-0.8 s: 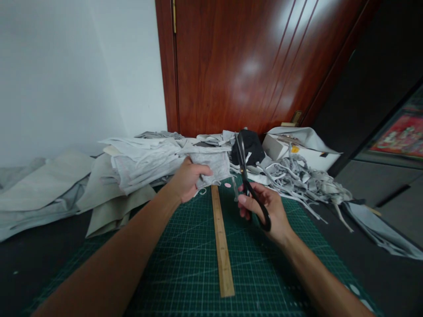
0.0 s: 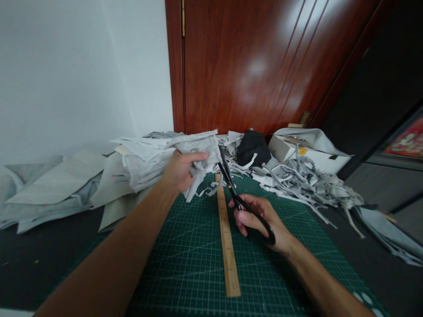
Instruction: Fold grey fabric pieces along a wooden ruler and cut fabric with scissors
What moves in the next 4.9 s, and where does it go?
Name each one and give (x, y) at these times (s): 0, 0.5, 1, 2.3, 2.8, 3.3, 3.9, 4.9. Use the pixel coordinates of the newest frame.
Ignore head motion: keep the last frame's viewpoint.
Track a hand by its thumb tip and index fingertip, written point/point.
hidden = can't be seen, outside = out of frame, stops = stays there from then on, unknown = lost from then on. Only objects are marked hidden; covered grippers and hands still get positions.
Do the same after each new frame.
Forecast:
left hand: (216, 156)/(209, 142) (222, 160)/(214, 144) (224, 159)/(215, 145) (227, 164)/(219, 150) (226, 159)/(218, 149) (225, 158)/(214, 145) (228, 161)/(219, 146) (210, 157)/(194, 129)
right hand: (235, 214)/(233, 211) (232, 213)/(233, 211) (231, 211)/(234, 209) (231, 211)/(233, 210) (227, 217)/(233, 210) (226, 217)/(232, 211) stops

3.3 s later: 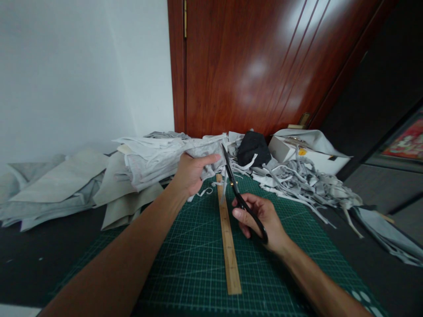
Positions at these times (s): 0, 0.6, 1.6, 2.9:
light grey fabric piece: (204, 153) (205, 153) (206, 158) (208, 163)
left hand: (227, 158)/(216, 145) (229, 161)/(221, 146) (212, 157)/(197, 129) (213, 138)/(207, 144)

